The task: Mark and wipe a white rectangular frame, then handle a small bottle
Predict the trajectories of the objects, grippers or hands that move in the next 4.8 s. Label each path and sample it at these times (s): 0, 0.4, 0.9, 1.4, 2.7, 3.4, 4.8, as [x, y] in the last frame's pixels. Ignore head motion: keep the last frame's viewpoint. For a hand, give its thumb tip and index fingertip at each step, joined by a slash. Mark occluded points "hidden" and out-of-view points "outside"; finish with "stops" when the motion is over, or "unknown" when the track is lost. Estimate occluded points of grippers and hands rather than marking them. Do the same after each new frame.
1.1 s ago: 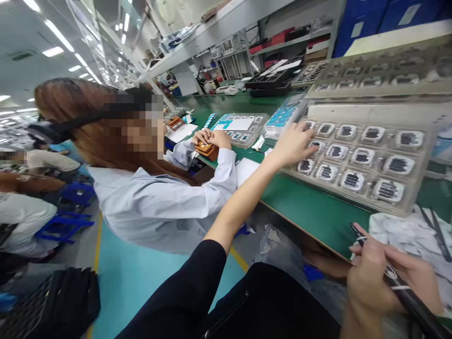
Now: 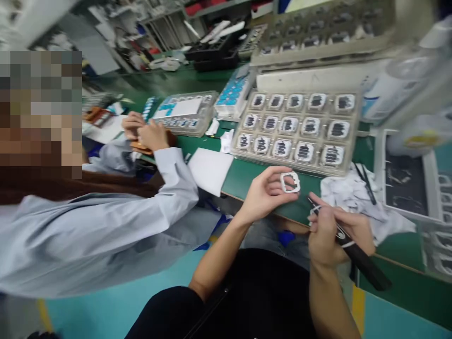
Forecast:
black marker pen: [350, 245] [346, 239] [344, 235] [340, 235] [336, 235] [342, 237] [344, 241]
white rectangular frame: [290, 183] [295, 194] stops
left hand: [306, 200]/[290, 172] [301, 205]/[302, 188] [297, 204]/[304, 189] [296, 204]/[303, 189] [299, 206]/[299, 190] [303, 211]/[299, 189] [303, 214]/[299, 188]
right hand: [327, 205]/[315, 218] [314, 203]/[314, 210] [310, 199]/[311, 204] [307, 197]/[309, 202] [308, 196]/[305, 202] [308, 199]/[307, 205] [307, 206]/[309, 208]

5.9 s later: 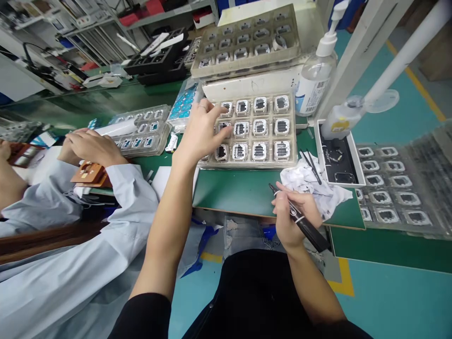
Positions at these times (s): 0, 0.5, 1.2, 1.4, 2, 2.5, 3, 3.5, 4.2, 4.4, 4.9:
black marker pen: [302, 221] [303, 221] [303, 224] [303, 222] [295, 215] stops
white rectangular frame: [241, 128] [242, 128] [241, 184] [250, 185] [259, 189] [259, 189] [259, 190] stops
left hand: [228, 131]/[229, 111] [241, 130]/[244, 122] [250, 183]/[242, 174] [264, 197]/[252, 176] [268, 199]/[260, 185] [265, 199]/[262, 184] [264, 199]/[262, 185] [264, 201]/[262, 186] [271, 206]/[258, 186] [272, 207]/[259, 186] [267, 203]/[259, 186]
right hand: [276, 193]/[280, 197] [279, 194]/[281, 197] [277, 198]/[282, 199] [276, 197]/[280, 199] [267, 192]/[269, 196] [267, 191]/[269, 195] [265, 193]/[265, 196] [266, 193]/[266, 197] [266, 196]/[266, 200] [267, 193]/[266, 200] [267, 191]/[266, 199]

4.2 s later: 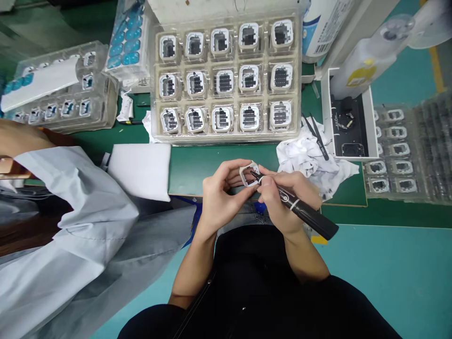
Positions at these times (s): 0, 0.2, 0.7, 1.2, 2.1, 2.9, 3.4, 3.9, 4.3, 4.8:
black marker pen: [298, 207] [297, 205] [295, 205] [295, 202] [303, 209] [304, 209] [304, 211] [366, 257] [313, 225] [296, 214]
stained white cloth: [314, 164] [314, 164] [314, 164] [314, 164] [314, 164] [314, 164] [314, 164] [314, 164] [314, 164] [313, 176]
left hand: [267, 190]/[250, 165] [268, 190]/[252, 165] [261, 184]/[251, 165] [265, 188]/[253, 166] [266, 198]/[250, 166] [266, 200]/[250, 168] [266, 197]/[250, 166] [263, 194]/[250, 166] [259, 193]/[250, 165] [259, 194]/[250, 165]
right hand: [261, 178]/[262, 184] [262, 175]/[262, 184] [262, 173]/[262, 183] [262, 171]/[263, 181] [265, 182]/[266, 187] [265, 182]/[268, 184] [267, 184]/[270, 183] [333, 216]/[374, 219] [285, 203]/[294, 198] [276, 203]/[277, 205]

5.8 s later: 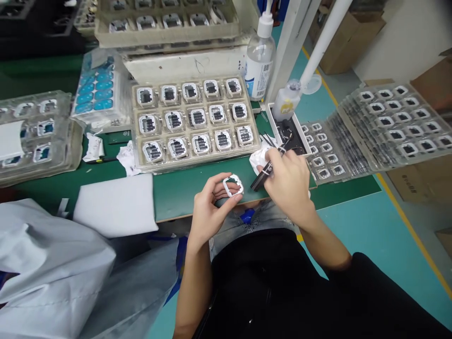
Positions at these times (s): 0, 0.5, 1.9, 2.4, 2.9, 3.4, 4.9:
black marker pen: [267, 169] [275, 192] [307, 169] [336, 192] [303, 181] [321, 184] [356, 188]
white rectangular frame: [233, 186] [232, 185] [208, 163] [233, 182] [287, 212] [254, 185] [276, 153]
stained white cloth: [264, 158] [263, 172] [253, 176] [270, 179] [269, 176] [279, 175] [284, 168]
left hand: [244, 193]/[232, 176] [241, 194]/[230, 176] [217, 163]/[202, 158] [250, 199]/[227, 168] [292, 227]/[297, 205] [265, 195]/[249, 174] [288, 166]/[272, 141]
right hand: [269, 166]/[264, 163] [275, 180]/[262, 173] [292, 159]/[295, 149] [308, 176]/[310, 169] [284, 175]/[280, 173] [300, 172]/[303, 167] [312, 174]/[341, 174]

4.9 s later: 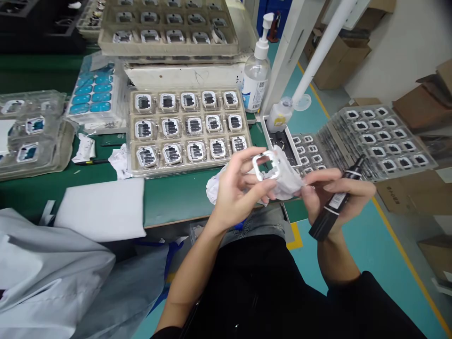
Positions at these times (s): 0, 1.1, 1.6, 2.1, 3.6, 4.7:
black marker pen: [336, 202] [309, 213] [311, 208] [313, 204] [307, 98] [294, 116]
white rectangular frame: [266, 166] [271, 216] [278, 201] [268, 190] [242, 180] [243, 181]
stained white cloth: [272, 181] [254, 185] [252, 185] [252, 183] [281, 161] [280, 165]
left hand: [276, 180]/[263, 153] [275, 242]/[263, 198] [287, 221]/[269, 185] [280, 206]/[263, 177] [253, 188]/[237, 171] [255, 189]/[238, 170]
right hand: [298, 187]/[324, 188] [291, 202]/[293, 199] [292, 193]/[298, 202] [293, 194]/[297, 198] [293, 93]/[302, 89] [299, 108]/[288, 101]

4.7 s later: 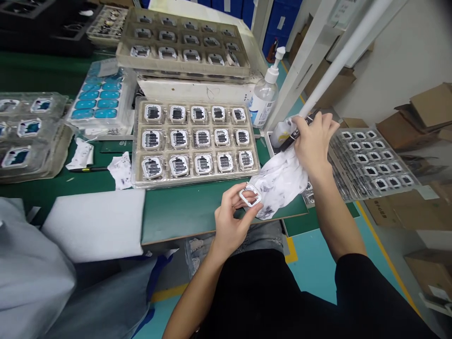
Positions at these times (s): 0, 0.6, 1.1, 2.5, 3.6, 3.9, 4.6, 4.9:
black marker pen: [295, 134] [294, 137] [294, 138] [322, 212] [309, 232] [300, 224] [291, 225] [302, 232]
white rectangular frame: [249, 196] [250, 195] [249, 195] [257, 195] [288, 193] [283, 198] [292, 186] [285, 189]
stained white cloth: [281, 179] [281, 181] [280, 181] [283, 182] [288, 180] [288, 182] [296, 183] [296, 186]
left hand: [261, 205]/[245, 185] [260, 203]/[245, 185] [260, 203]/[245, 185] [269, 207]/[251, 184] [297, 213]/[287, 183] [292, 218]/[279, 187] [296, 203]/[295, 179] [291, 209]/[283, 176]
right hand: [301, 127]/[290, 120] [300, 128]/[288, 119] [299, 128]/[287, 120] [309, 193]/[315, 193] [295, 215]/[301, 218] [286, 207]/[295, 210] [281, 211]/[288, 216] [282, 215]/[298, 217]

